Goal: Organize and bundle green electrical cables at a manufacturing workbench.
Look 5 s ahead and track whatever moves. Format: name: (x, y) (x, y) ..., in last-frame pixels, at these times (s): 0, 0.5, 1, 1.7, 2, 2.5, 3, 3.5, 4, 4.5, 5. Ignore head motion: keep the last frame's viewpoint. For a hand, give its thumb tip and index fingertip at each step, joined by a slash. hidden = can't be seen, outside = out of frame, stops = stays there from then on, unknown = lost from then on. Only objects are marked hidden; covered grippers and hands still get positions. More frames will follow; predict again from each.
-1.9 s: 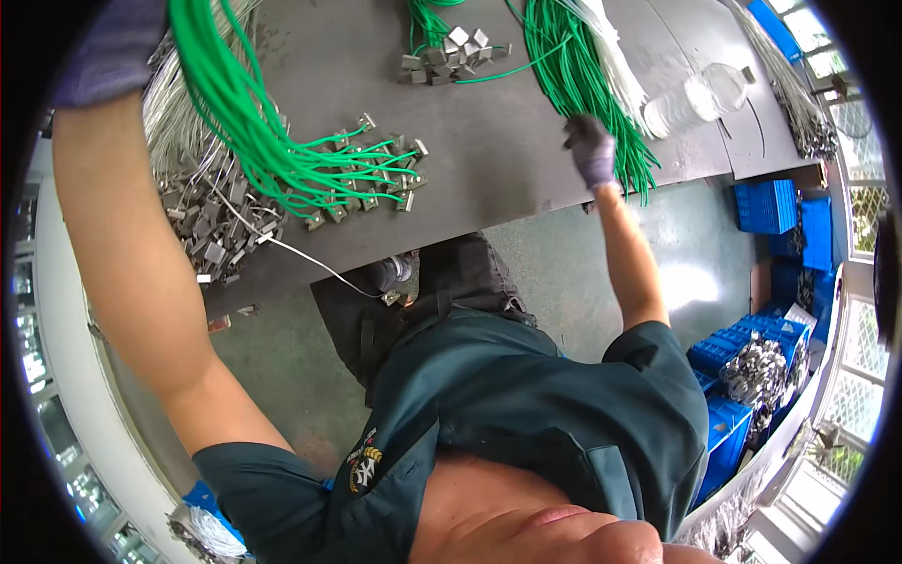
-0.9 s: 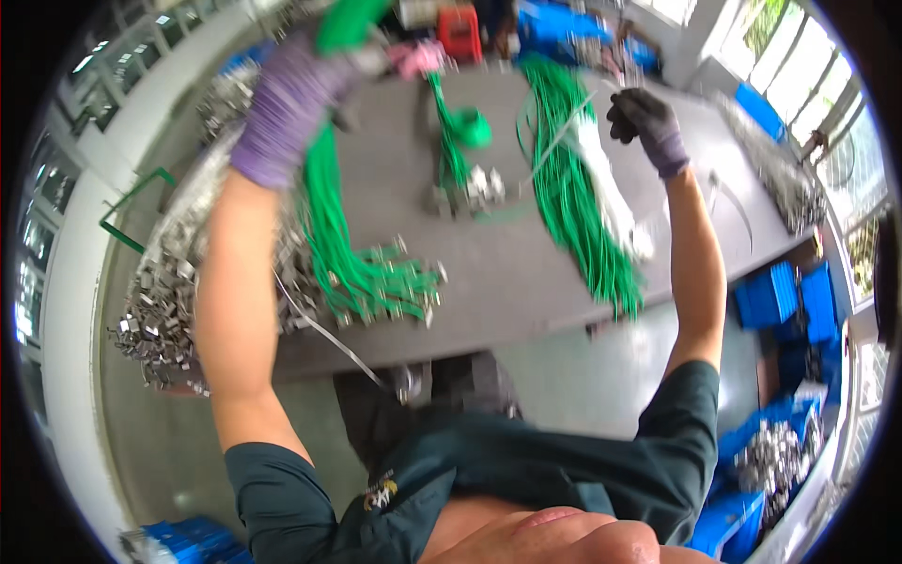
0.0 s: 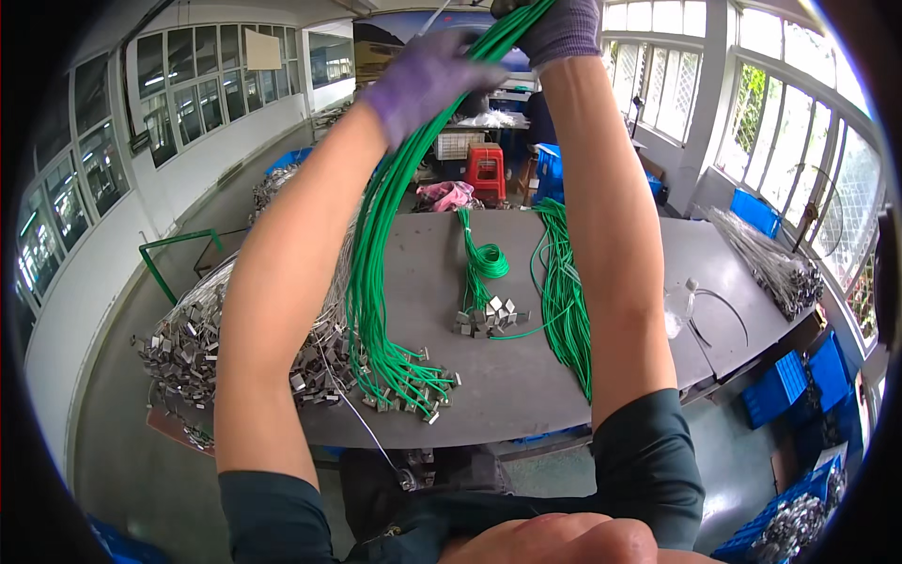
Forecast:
green cable bundle with metal ends: (395, 176) (419, 125) (400, 106) (386, 156) (383, 165) (378, 161) (377, 163) (376, 161) (360, 166) (354, 168) (353, 172)
white zip tie: (438, 14) (486, 6) (547, 3) outside outside outside hidden hidden hidden hidden hidden
left hand: (498, 80)/(484, 71) (534, 37)/(535, 24) (504, 9)/(497, 6) outside outside outside outside outside outside outside outside
right hand: outside (540, 9)/(530, 19) (644, 28)/(623, 39) outside outside outside outside outside outside outside outside

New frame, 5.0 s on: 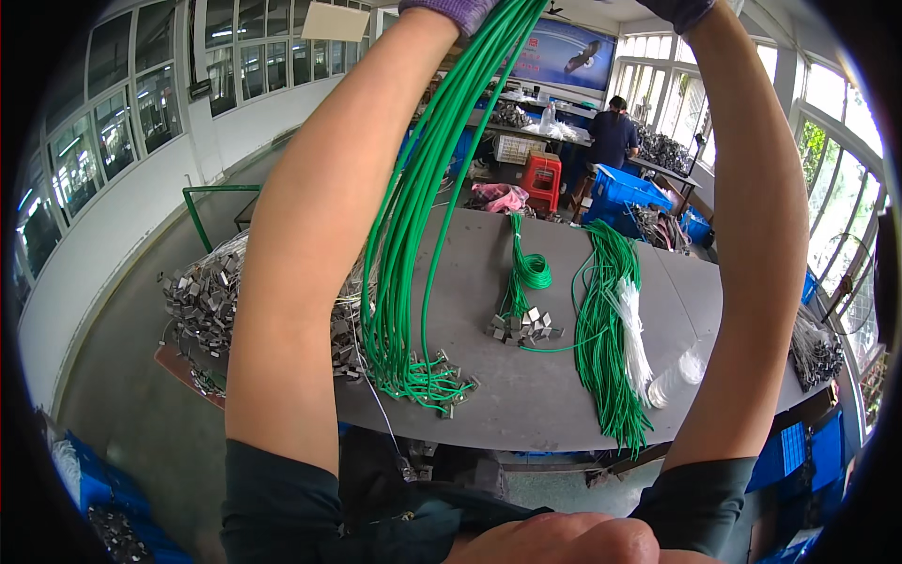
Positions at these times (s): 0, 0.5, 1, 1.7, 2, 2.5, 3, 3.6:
green cable bundle with metal ends: (430, 155) (412, 154) (417, 176) (436, 187) (423, 172) (415, 169) (407, 182) (408, 183)

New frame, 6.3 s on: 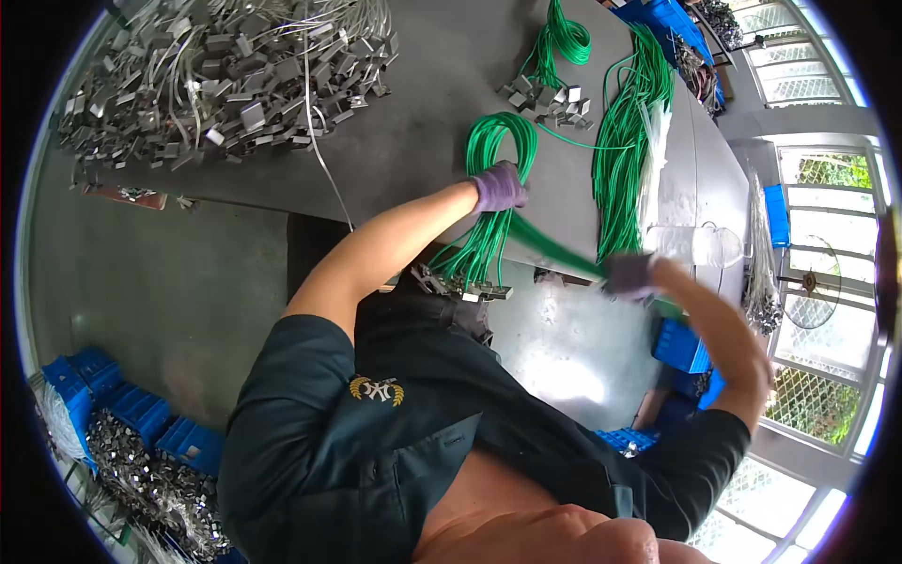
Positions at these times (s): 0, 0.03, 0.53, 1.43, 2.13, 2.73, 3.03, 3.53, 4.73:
green cable bundle with metal ends: (499, 158) (502, 155) (516, 144) (521, 186) (621, 32) (579, 56) (589, 52) (569, 48) (553, 63)
white zip tie: hidden hidden (516, 27) (519, 60) hidden hidden hidden hidden hidden
left hand: (511, 195)/(509, 196) (511, 194)/(509, 196) (530, 165)/(518, 168) (547, 227)/(539, 227) (477, 168)/(468, 134) (484, 163)/(474, 132) (486, 163)/(476, 131) (486, 163)/(477, 131) (478, 167)/(469, 135)
right hand: (604, 287)/(599, 289) (631, 264)/(624, 262) (510, 57)/(502, 53) (519, 263)/(517, 226) (616, 54)/(606, 46) (566, 59)/(577, 65) (603, 44)/(606, 47) (546, 45)/(561, 46) outside

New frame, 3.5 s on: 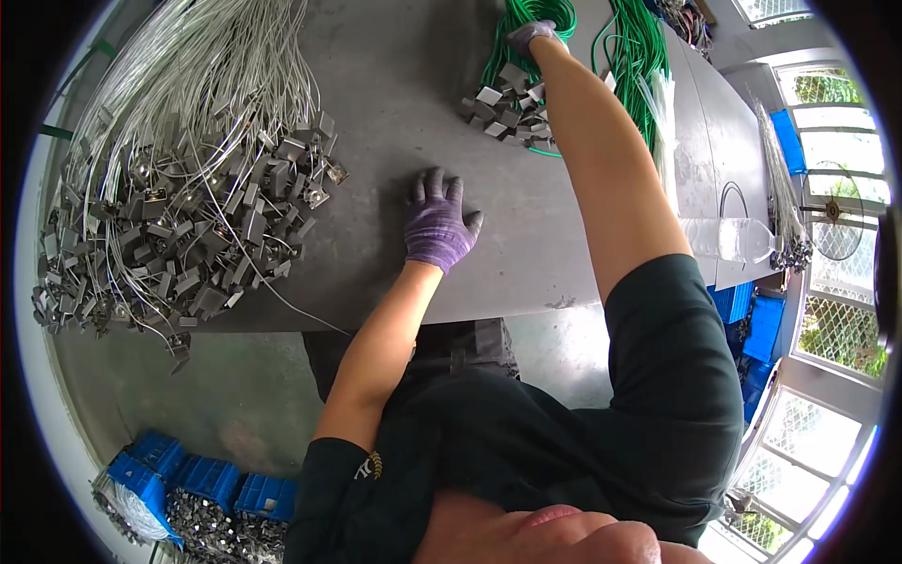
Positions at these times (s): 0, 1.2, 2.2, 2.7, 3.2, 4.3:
small bunch of plain green cables: hidden hidden hidden (622, 138) (616, 133) (610, 121)
right hand: (507, 37)/(525, 31) outside (624, 134)/(625, 140) (600, 163)/(605, 170) (598, 154)/(600, 167) (593, 152)/(597, 150)

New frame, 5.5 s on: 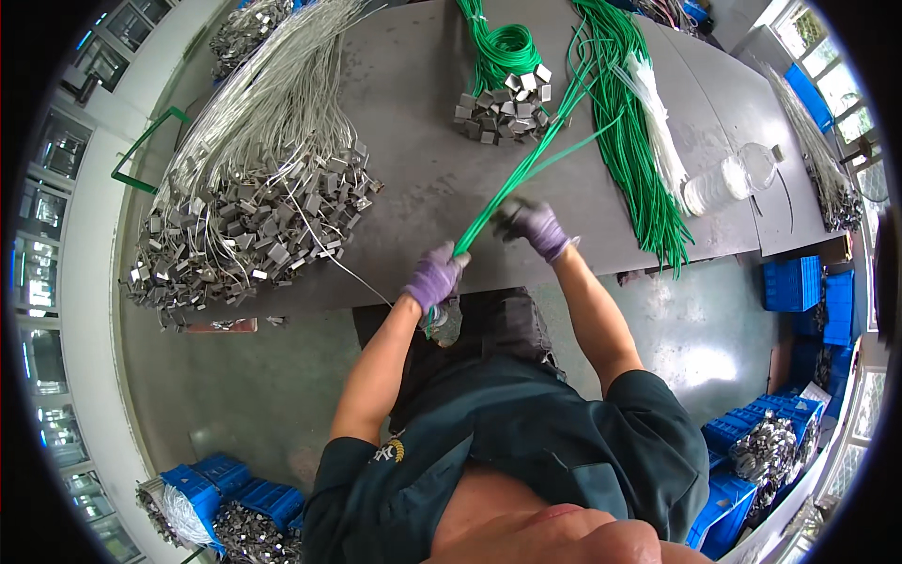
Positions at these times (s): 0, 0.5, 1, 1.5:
small bunch of plain green cables: (528, 162) (603, 259) (422, 45) (405, 101)
left hand: (468, 260)/(459, 266) (489, 302)/(482, 294) (476, 122)/(481, 132) (444, 157)/(448, 166)
right hand: (501, 210)/(492, 210) (829, 259)/(820, 249) outside/(466, 1) (448, 174)/(447, 171)

